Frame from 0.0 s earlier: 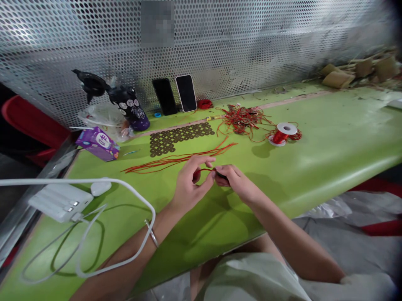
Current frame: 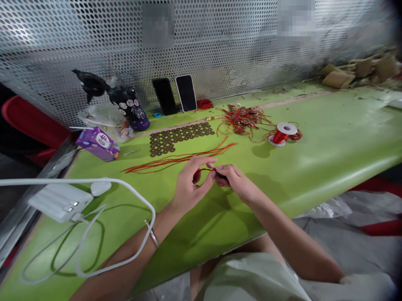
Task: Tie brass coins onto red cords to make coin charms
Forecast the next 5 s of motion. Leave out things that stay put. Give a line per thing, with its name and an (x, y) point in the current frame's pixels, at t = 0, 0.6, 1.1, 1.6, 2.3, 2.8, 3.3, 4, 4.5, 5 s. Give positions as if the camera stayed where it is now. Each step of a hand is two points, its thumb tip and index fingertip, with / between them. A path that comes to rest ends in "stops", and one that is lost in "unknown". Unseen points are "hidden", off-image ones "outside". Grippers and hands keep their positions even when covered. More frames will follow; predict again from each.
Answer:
green thread snips: (220, 175) (222, 175) (220, 170) (219, 167) (221, 165) (228, 154) (223, 158) (224, 157) (228, 159) (229, 163)
red cord coin charm: (198, 174) (200, 173) (198, 168) (198, 166) (201, 168) (197, 168) (183, 166) (191, 171) (196, 174) (194, 173)
left hand: (213, 173)/(217, 164) (216, 172)/(218, 171) (211, 165)/(212, 166) (212, 162)/(211, 163) (214, 162)/(214, 163) (207, 162)/(207, 162) (198, 158)/(197, 161) (202, 167)/(206, 156) (208, 173)/(215, 167) (209, 171)/(210, 165)
right hand: (215, 169)/(224, 180) (216, 166)/(226, 181) (217, 168)/(224, 182) (217, 167)/(223, 181) (220, 165)/(223, 181) (237, 154)/(230, 171) (206, 163)/(208, 161) (207, 163)/(208, 166) (209, 171)/(210, 174) (211, 165)/(211, 169)

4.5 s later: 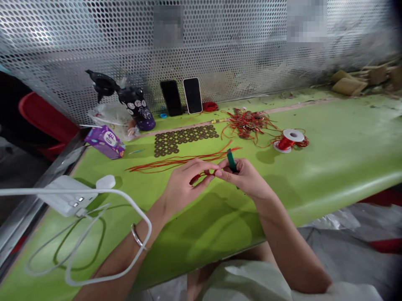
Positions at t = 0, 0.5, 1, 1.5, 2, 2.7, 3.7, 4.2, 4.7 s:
green thread snips: (232, 164) (233, 168) (226, 171) (228, 173) (227, 175) (224, 175) (220, 174) (233, 168) (236, 168)
red cord coin charm: (199, 176) (198, 176) (189, 175) (192, 175) (193, 175) (194, 175) (194, 174) (201, 176) (202, 177)
left hand: (212, 176)/(219, 171) (212, 175)/(214, 169) (208, 168)/(210, 167) (210, 170)/(213, 169) (211, 172)/(207, 176) (214, 174)/(206, 177) (207, 170)/(200, 176) (216, 172)/(211, 176) (216, 174)/(213, 177)
right hand: (213, 175)/(213, 177) (215, 169)/(214, 173) (223, 171)/(228, 174) (221, 174)/(225, 176) (220, 175)/(218, 175) (220, 175)/(212, 167) (215, 175)/(213, 170) (221, 169)/(220, 167) (221, 170)/(218, 170)

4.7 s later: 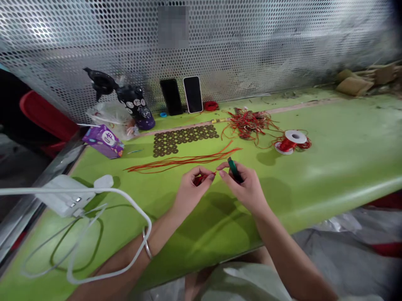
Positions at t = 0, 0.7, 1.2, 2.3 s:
green thread snips: (235, 171) (241, 165) (236, 167) (245, 100)
left hand: (215, 176)/(212, 179) (209, 179)/(214, 169) (207, 180)/(216, 171) (203, 180)/(204, 180)
right hand: (220, 173)/(217, 172) (232, 168)/(229, 165) (233, 172)/(234, 173) (242, 108)/(244, 105)

